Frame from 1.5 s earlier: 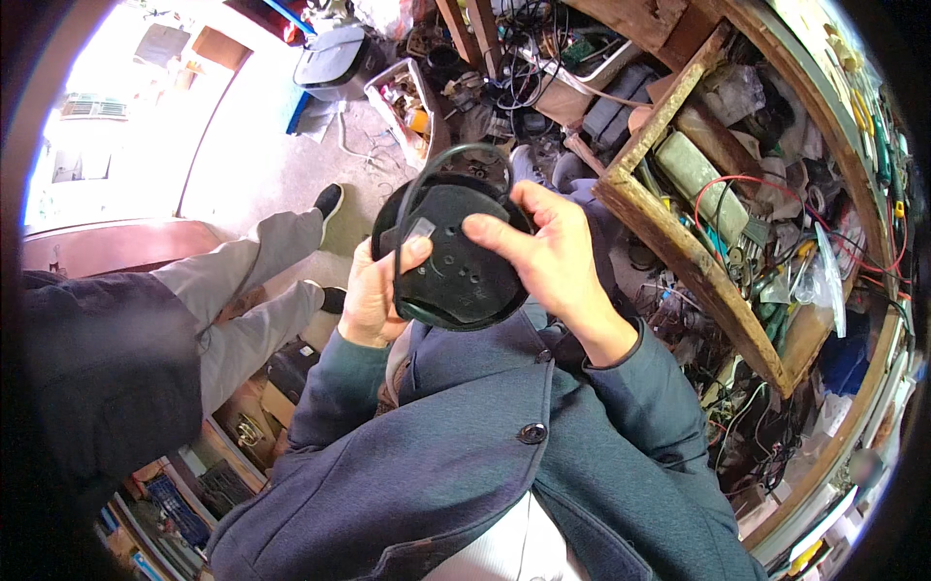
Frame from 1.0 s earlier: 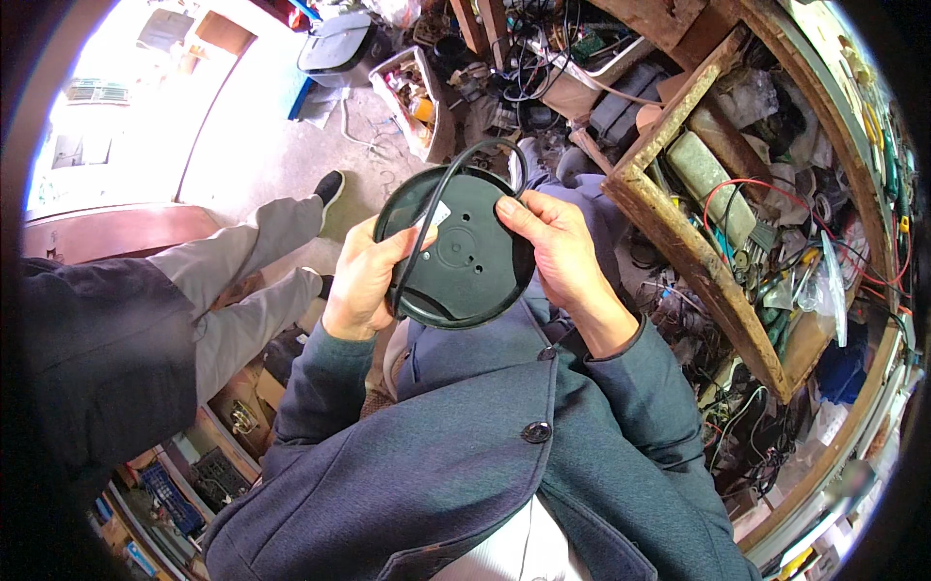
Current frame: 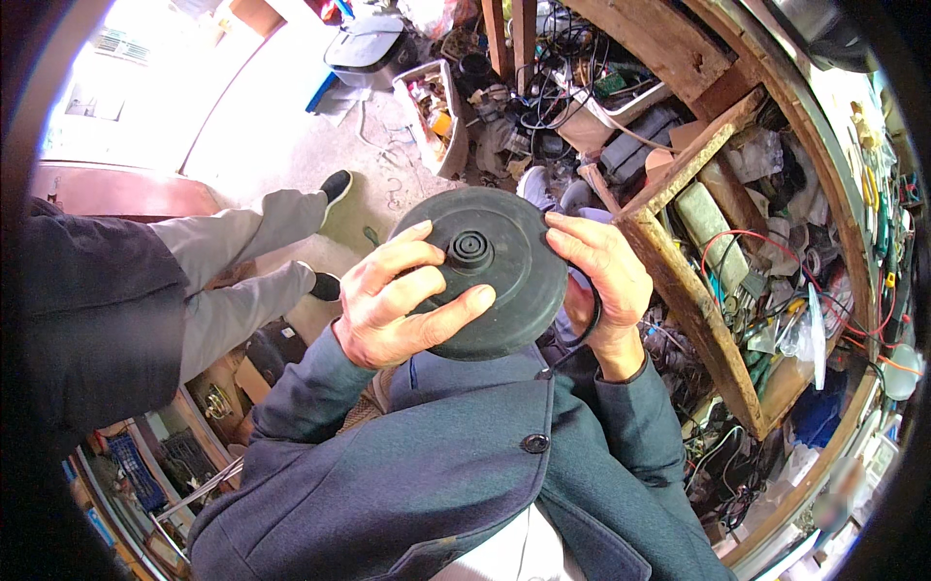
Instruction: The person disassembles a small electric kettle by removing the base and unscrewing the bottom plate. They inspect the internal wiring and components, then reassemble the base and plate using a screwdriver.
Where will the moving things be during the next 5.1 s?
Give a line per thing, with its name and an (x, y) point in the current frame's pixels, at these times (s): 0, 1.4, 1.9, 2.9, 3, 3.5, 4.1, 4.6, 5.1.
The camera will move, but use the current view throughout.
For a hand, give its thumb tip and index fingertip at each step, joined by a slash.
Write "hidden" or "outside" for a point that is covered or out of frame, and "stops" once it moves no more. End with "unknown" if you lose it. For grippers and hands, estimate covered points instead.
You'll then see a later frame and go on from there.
round black kettle base shell: (477, 272) (437, 238) (449, 250) (454, 250) (455, 253) (464, 250) (438, 190) (429, 133) (497, 152)
black plastic bottom cover plate: hidden (441, 238) (453, 251) (459, 250) (464, 254) (485, 250) (445, 190) (436, 133) (503, 151)
round black connector with power cord: (470, 247) (510, 159) (530, 170) (533, 169) (540, 177) (549, 179) hidden hidden hidden
teal-handled screwdriver: (716, 290) (716, 290) (716, 290) (716, 290) (716, 290) (716, 290) (716, 290) (716, 290) (698, 273)
left hand: (449, 310)/(485, 299) (419, 227)/(419, 208) (420, 226)/(433, 216) (439, 242)/(442, 227) (447, 256)/(444, 236) (476, 283)/(460, 240) (405, 182)/(411, 164) (388, 130)/(397, 120) (463, 143)/(468, 125)
right hand: (550, 265)/(555, 232) (503, 249)/(515, 209) (489, 252)/(494, 208) (493, 251)/(500, 207) (485, 254)/(503, 210) (479, 245)/(507, 213) (689, 258)/(704, 220) (786, 314)/(787, 306) (712, 289)/(719, 284)

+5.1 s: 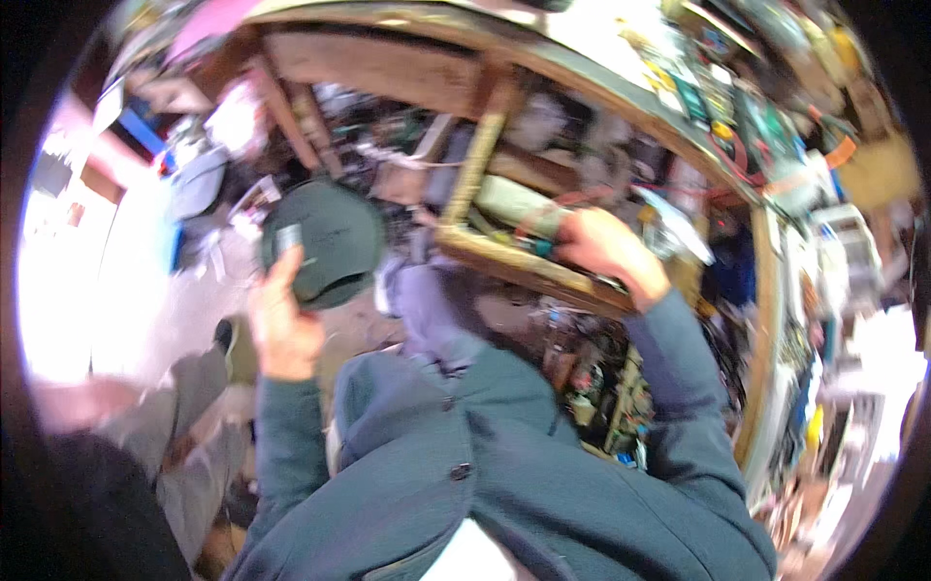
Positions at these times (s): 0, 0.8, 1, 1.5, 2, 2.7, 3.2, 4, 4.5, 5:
round black kettle base shell: (321, 244) (360, 242) (367, 239) (364, 242) (353, 249) (346, 245) (345, 240) (348, 239) (335, 219) (350, 198)
black plastic bottom cover plate: (326, 241) (358, 239) (367, 235) (361, 238) (349, 246) (337, 250) (335, 243) (342, 239) (329, 215) (343, 194)
round black connector with power cord: hidden (384, 135) (394, 132) hidden hidden hidden hidden hidden hidden (378, 88)
teal-handled screwdriver: (538, 247) (606, 211) (478, 212) (387, 249) (358, 259) (337, 248) (350, 233) hidden hidden hidden
left hand: (292, 250)/(292, 233) (333, 243)/(330, 221) (341, 238)/(339, 217) (343, 240)/(339, 217) (333, 245)/(336, 224) (328, 240)/(332, 218) (327, 233)/(334, 214) (326, 234)/(330, 215) (310, 226)/(309, 205) (313, 191)/(325, 172)
right hand: (562, 251)/(568, 243) (611, 211)/(613, 196) (493, 212)/(500, 190) (393, 253)/(394, 225) (386, 262)/(368, 244) (362, 241)/(354, 225) (368, 237)/(348, 225) (381, 225)/(364, 211) (557, 216)/(553, 203) (395, 242)/(358, 158)

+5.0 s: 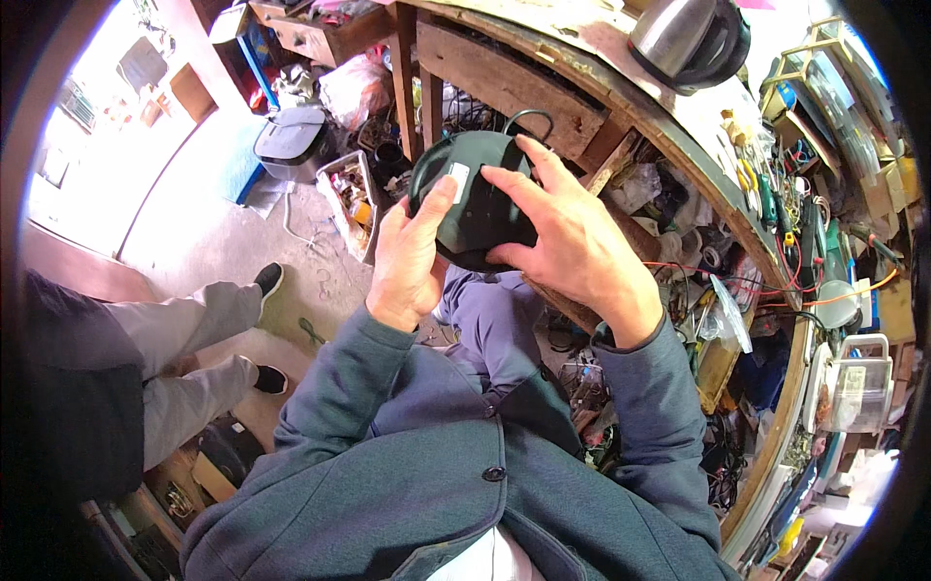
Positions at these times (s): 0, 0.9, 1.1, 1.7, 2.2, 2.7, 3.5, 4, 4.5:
round black kettle base shell: (474, 199) (538, 188) (541, 195) (530, 204) (530, 205) (532, 223) (542, 227) (518, 148) (561, 34)
black plastic bottom cover plate: (480, 193) (598, 148) (607, 147) (716, 130) stops
round black connector with power cord: (529, 113) (553, 176) (571, 192) (557, 197) (557, 211) (658, 168) (642, 190) (660, 191) (621, 185)
left hand: (447, 180)/(455, 168) (504, 161)/(535, 150) (503, 172)/(531, 162) (486, 183)/(508, 170) (498, 186)/(518, 175) (499, 199)/(520, 192) (515, 204)/(531, 193) (479, 120)/(496, 107) (548, 3)/(527, 3)
right hand: (502, 252)/(498, 168) (604, 208)/(614, 145) (611, 210)/(629, 149) (708, 145)/(730, 136) (557, 232)/(573, 183) (660, 163)/(641, 161) (601, 188)/(624, 185) (626, 175)/(644, 180) (590, 180)/(604, 181)

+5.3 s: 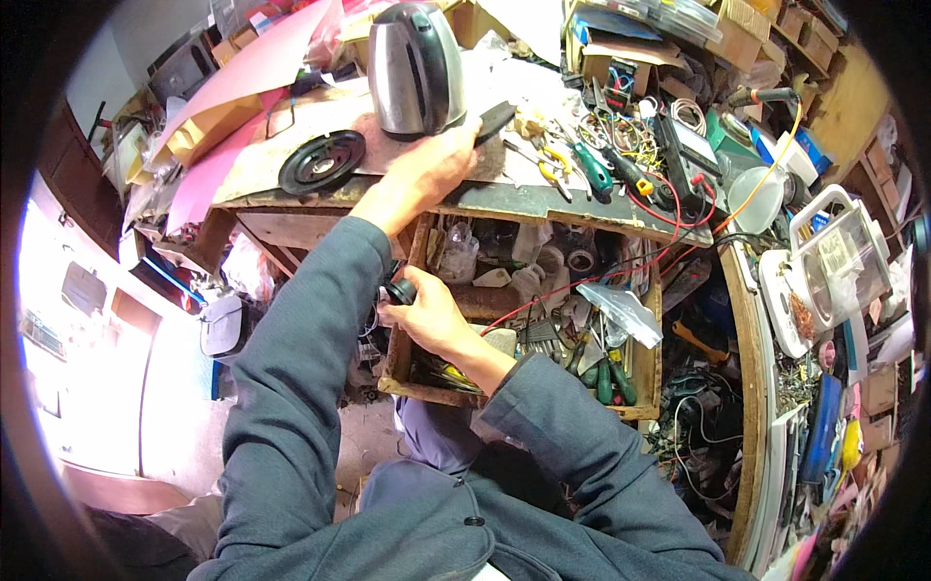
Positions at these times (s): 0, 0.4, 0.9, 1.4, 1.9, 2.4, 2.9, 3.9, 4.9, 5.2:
black plastic bottom cover plate: (487, 122) (472, 108) (450, 113) (452, 113) (462, 130) (345, 175) (271, 330) (272, 387) (313, 449) (316, 447)
round black connector with power cord: (400, 290) (400, 294) (396, 297) (388, 305) (390, 303) (382, 268) (373, 282) (330, 372) (327, 444) (330, 433)
stainless steel electric kettle: (415, 73) (414, 70) (403, 66) (390, 67) (392, 72) (400, 85) (400, 85) (400, 85) hidden hidden
left hand: (474, 155)/(476, 126) (465, 130)/(459, 134) (441, 123)/(449, 131) (424, 119)/(435, 127) (439, 126)/(446, 132) (323, 190)/(335, 174) (265, 343)/(270, 313) (258, 395)/(263, 369) (299, 437)/(310, 421) (302, 437)/(314, 426)
right hand: (381, 309)/(390, 296) (381, 313)/(388, 294) (381, 316)/(391, 297) (376, 325)/(379, 302) (374, 323)/(382, 302) (386, 289)/(385, 285) (394, 268)/(388, 287) (341, 394)/(348, 374) (350, 455)/(340, 435) (349, 448)/(343, 428)

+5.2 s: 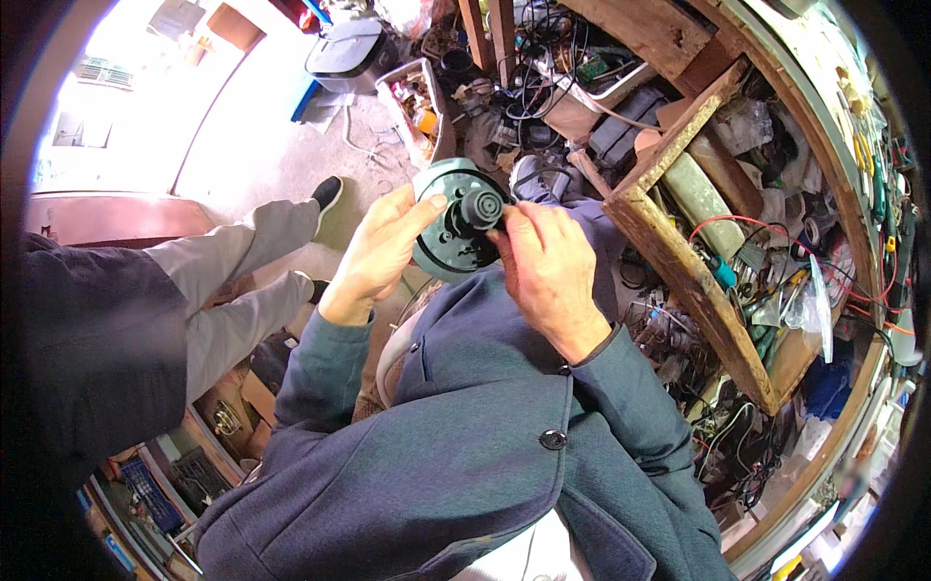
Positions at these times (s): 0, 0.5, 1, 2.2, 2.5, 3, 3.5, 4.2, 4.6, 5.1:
black plastic bottom cover plate: (458, 218) (462, 208) (463, 203) (452, 193) (450, 195) (442, 194) (429, 209) (435, 205) (441, 201) (445, 199)
round black connector with power cord: (483, 208) (483, 204) (485, 201) (434, 208) (431, 211) (437, 220) (430, 227) (440, 207) (453, 207) (451, 198)
left hand: (441, 195)/(459, 187) (451, 196)/(464, 185) (459, 204)/(463, 182) (429, 213)/(439, 168) (426, 217)/(438, 170) (439, 236)/(423, 170) (440, 243)/(426, 180) (439, 207)/(446, 173) (455, 209)/(454, 163) (452, 200)/(459, 159)
right hand: (497, 238)/(508, 210) (486, 239)/(506, 224) (491, 234)/(507, 222) (497, 237)/(529, 215) (489, 241)/(523, 230) (469, 230)/(524, 225) (458, 230)/(519, 224) (481, 243)/(503, 224) (486, 238)/(506, 213) (508, 224)/(516, 205)

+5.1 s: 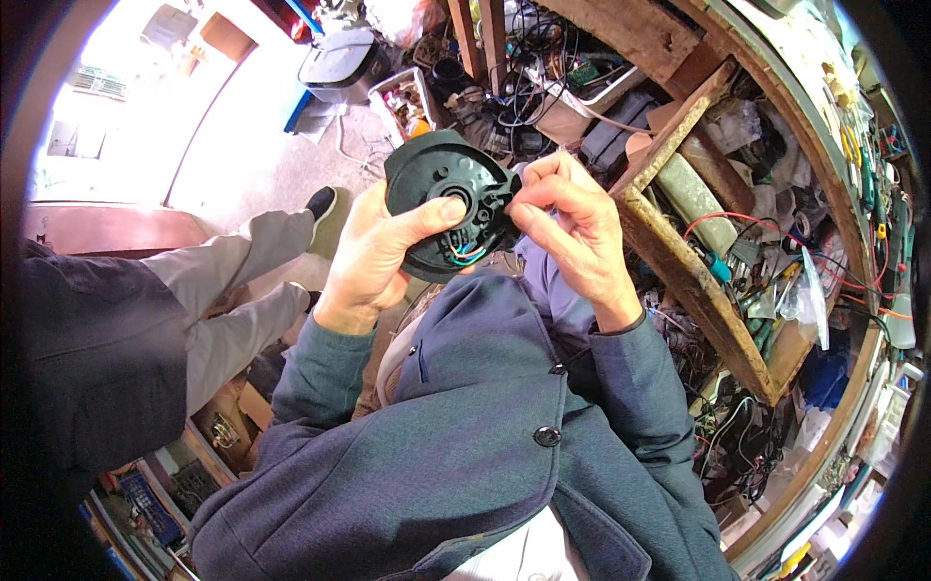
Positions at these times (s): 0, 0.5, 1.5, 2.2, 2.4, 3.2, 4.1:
black plastic bottom cover plate: (447, 203) (457, 217) (455, 202) (458, 193) (454, 187) (462, 179) (465, 175)
round black connector with power cord: (452, 202) (461, 225) (467, 209) (486, 216) (466, 192) (474, 177) (479, 184)
left hand: (455, 204)/(459, 164) (468, 234)/(469, 172) (478, 223)/(466, 162) (499, 235)/(455, 149) (475, 197)/(453, 139) (483, 180)/(470, 130) (484, 185)/(467, 141)
right hand: (508, 226)/(516, 207) (496, 239)/(526, 206) (502, 211)/(524, 192) (515, 173)/(546, 156) (504, 172)/(524, 152) (513, 208)/(520, 147) (513, 213)/(519, 155)

